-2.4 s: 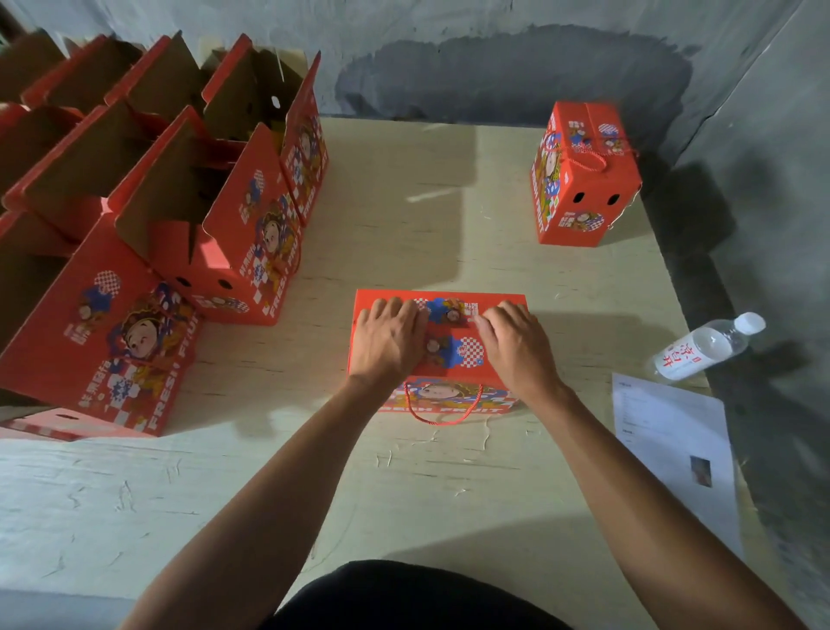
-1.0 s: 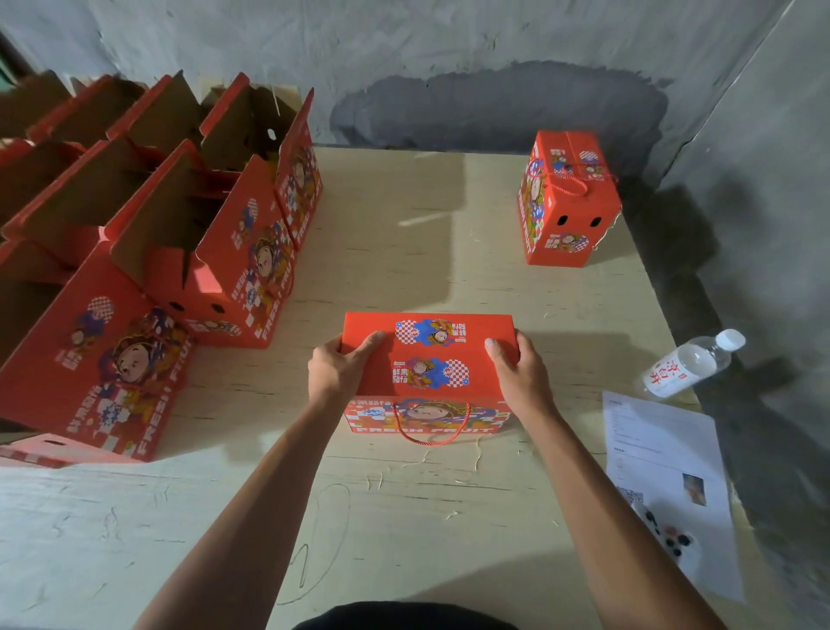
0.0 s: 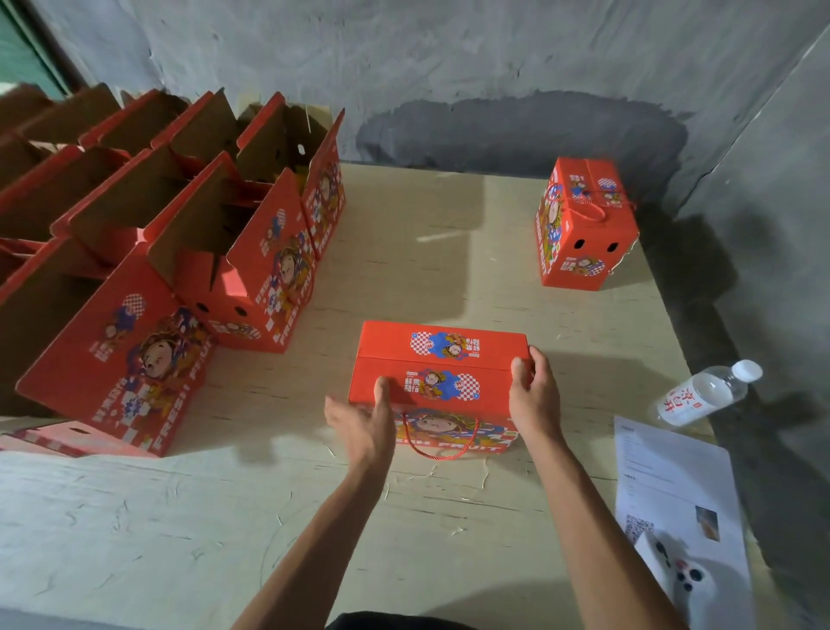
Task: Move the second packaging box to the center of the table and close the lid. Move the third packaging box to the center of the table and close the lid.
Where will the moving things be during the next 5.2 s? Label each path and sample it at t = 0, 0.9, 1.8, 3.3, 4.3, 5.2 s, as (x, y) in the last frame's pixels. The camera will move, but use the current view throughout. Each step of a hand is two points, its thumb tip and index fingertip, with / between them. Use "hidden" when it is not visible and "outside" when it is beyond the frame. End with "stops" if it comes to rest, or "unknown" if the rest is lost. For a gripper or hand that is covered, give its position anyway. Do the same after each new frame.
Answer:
red cardboard fruit gift box: (441, 386) (392, 393) (391, 405) (474, 279) (531, 217) (527, 217)
left hand: (385, 380)/(348, 396) (354, 363)/(351, 387) (375, 361)/(374, 356) (489, 276)/(471, 233) (552, 218)/(534, 187) (418, 222)/(418, 206)
right hand: (523, 358)/(531, 347) (429, 390)/(445, 434) (371, 336)/(366, 343) (484, 139)/(476, 138) (550, 133)/(542, 134) (428, 203)/(426, 190)

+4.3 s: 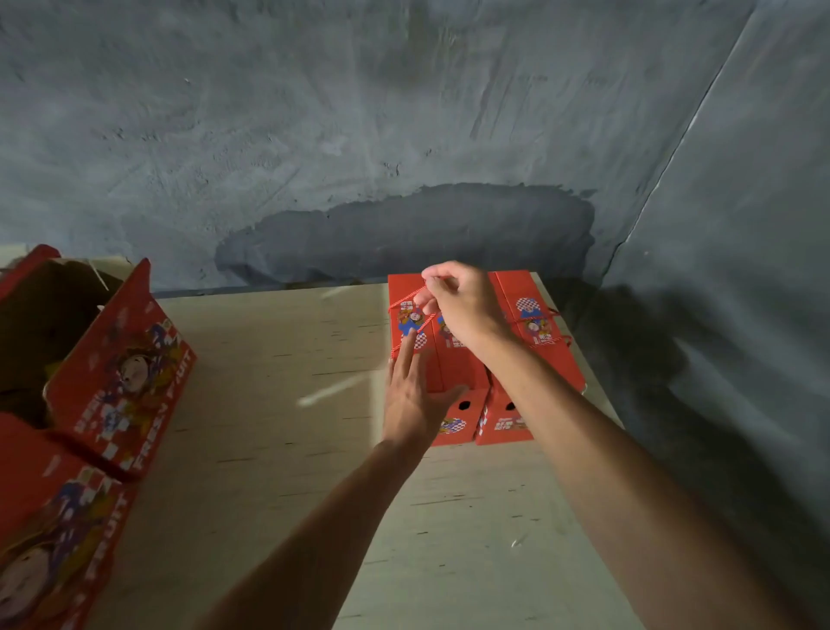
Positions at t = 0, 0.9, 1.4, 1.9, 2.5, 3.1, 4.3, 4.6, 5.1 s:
red cardboard fruit gift box: (52, 539) (52, 539) (52, 539) (4, 518) (12, 536) (80, 589) outside (348, 614) (350, 614)
left hand: (465, 390)/(432, 344) (187, 563)/(182, 530) outside outside outside outside outside outside outside
right hand: (435, 280)/(425, 282) (203, 520)/(209, 473) outside outside outside outside outside outside outside

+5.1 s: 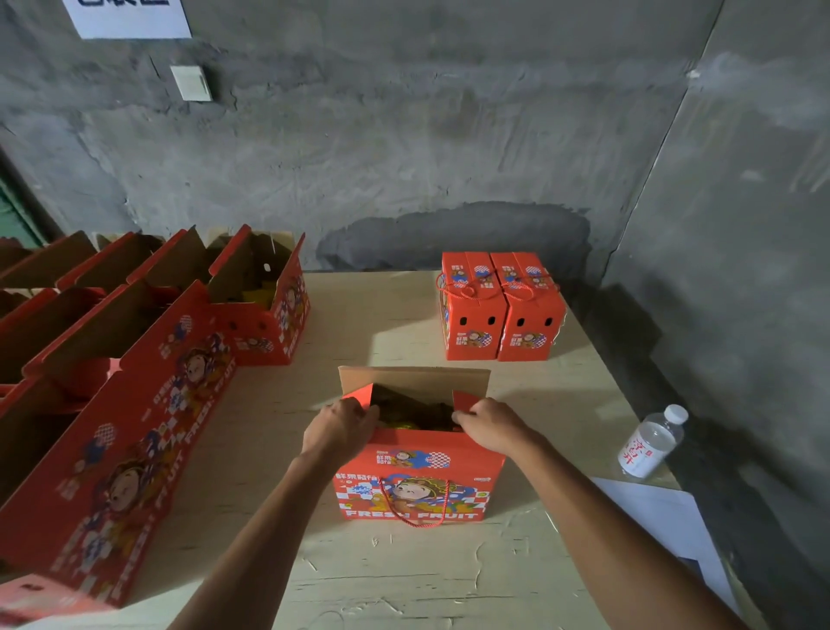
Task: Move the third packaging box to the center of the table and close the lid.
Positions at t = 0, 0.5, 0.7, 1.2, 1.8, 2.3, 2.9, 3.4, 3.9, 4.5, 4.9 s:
red cardboard fruit gift box: (415, 452) (415, 456) (414, 455) (415, 451) (414, 446) (414, 446) (413, 443) (412, 447) (405, 470) stops
left hand: (374, 404)/(362, 425) (350, 395)/(364, 423) (332, 407)/(359, 434) (350, 417)/(358, 439) (351, 413)/(353, 442) (350, 411)/(346, 449) (350, 407)/(343, 447) (349, 406)/(338, 450) (330, 424)/(324, 429) (319, 380)/(348, 412) (329, 427)/(342, 421)
right hand: (453, 410)/(472, 434) (492, 378)/(477, 426) (531, 394)/(476, 416) (534, 411)/(476, 420) (525, 414)/(471, 427) (518, 415)/(487, 451) (514, 417)/(493, 454) (489, 413)/(483, 455) (485, 421)/(486, 429) (455, 382)/(476, 392) (460, 434)/(468, 417)

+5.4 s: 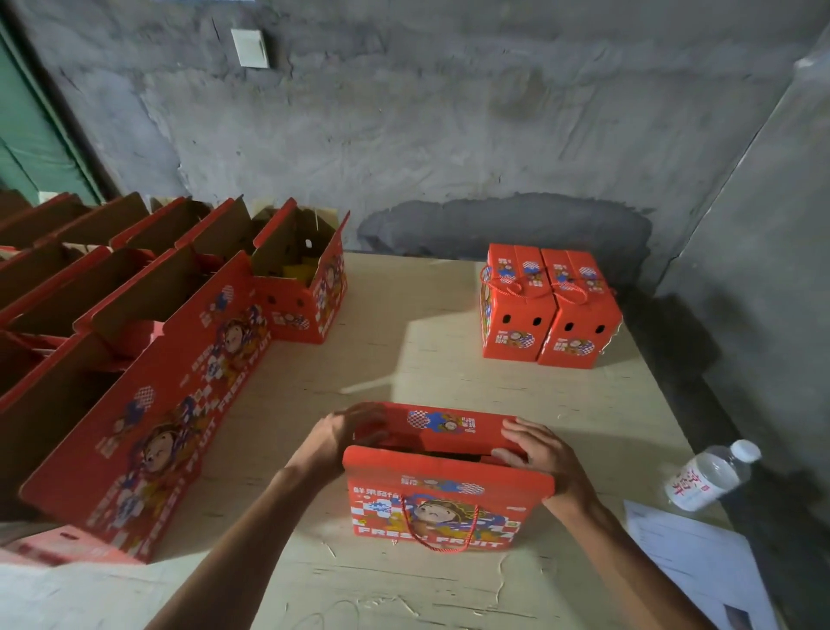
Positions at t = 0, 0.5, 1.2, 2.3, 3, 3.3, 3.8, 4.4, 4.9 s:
left hand: (389, 435)/(393, 414) (374, 447)/(381, 426) (378, 453)/(389, 439) (403, 447)/(389, 414) (399, 448)/(380, 415) (413, 490)/(384, 411) (413, 468)/(384, 411) (343, 470)/(369, 460) (369, 497)/(362, 465)
right hand: (501, 458)/(508, 434) (503, 472)/(507, 444) (502, 466)/(505, 447) (487, 475)/(490, 445) (472, 474)/(518, 427) (469, 469)/(515, 427) (469, 470)/(514, 430) (509, 463)/(522, 429) (505, 523)/(510, 485)

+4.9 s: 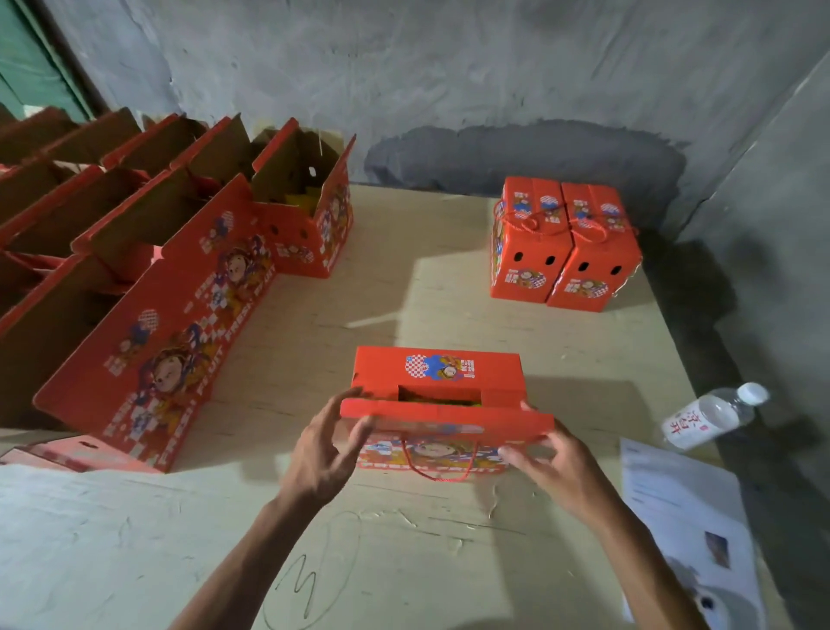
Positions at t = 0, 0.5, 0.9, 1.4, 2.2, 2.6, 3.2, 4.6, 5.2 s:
left hand: (371, 420)/(366, 390) (390, 389)/(389, 379) (419, 375)/(409, 388) (419, 374)/(413, 381) (391, 363)/(387, 368) (426, 367)/(393, 337) (404, 340)/(394, 353) (413, 418)/(377, 394) (405, 352)/(385, 344)
right hand: (504, 450)/(511, 416) (502, 396)/(504, 385) (479, 380)/(488, 393) (482, 374)/(489, 392) (499, 366)/(504, 389) (484, 359)/(504, 344) (486, 342)/(496, 357) (487, 343)/(499, 374) (491, 379)/(503, 404)

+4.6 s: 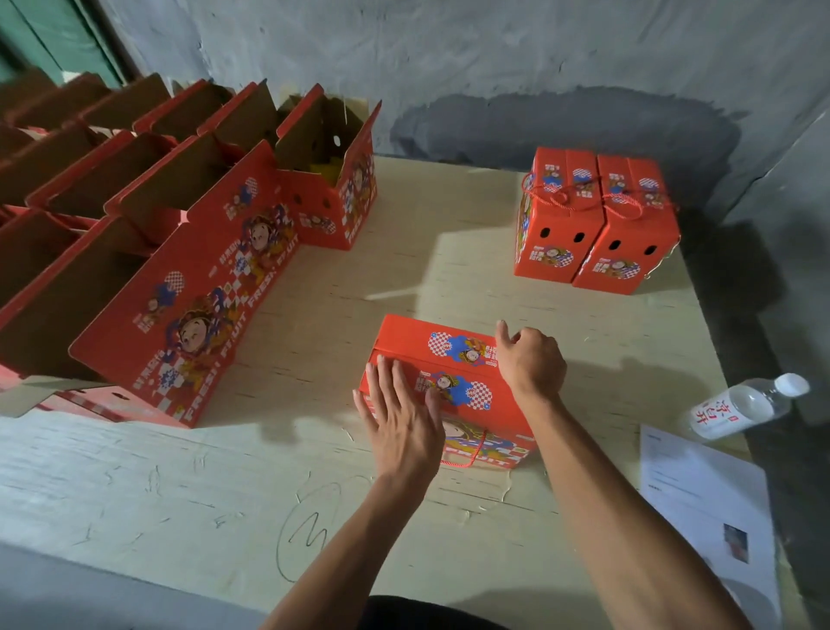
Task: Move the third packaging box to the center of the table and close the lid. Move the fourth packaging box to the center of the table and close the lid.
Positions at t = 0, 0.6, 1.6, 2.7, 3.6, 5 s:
red cardboard fruit gift box: (450, 387) (454, 373) (459, 387) (497, 202) (500, 195) (500, 195)
left hand: (426, 389)/(391, 364) (421, 325)/(401, 316) (421, 284)/(444, 282) (482, 157)/(494, 115) (444, 184)/(439, 160) (308, 172)/(318, 182)
right hand: (505, 319)/(516, 351) (507, 356)/(519, 382) (430, 293)/(436, 307) (498, 95)/(494, 109) (443, 132)/(443, 126) (342, 154)/(354, 168)

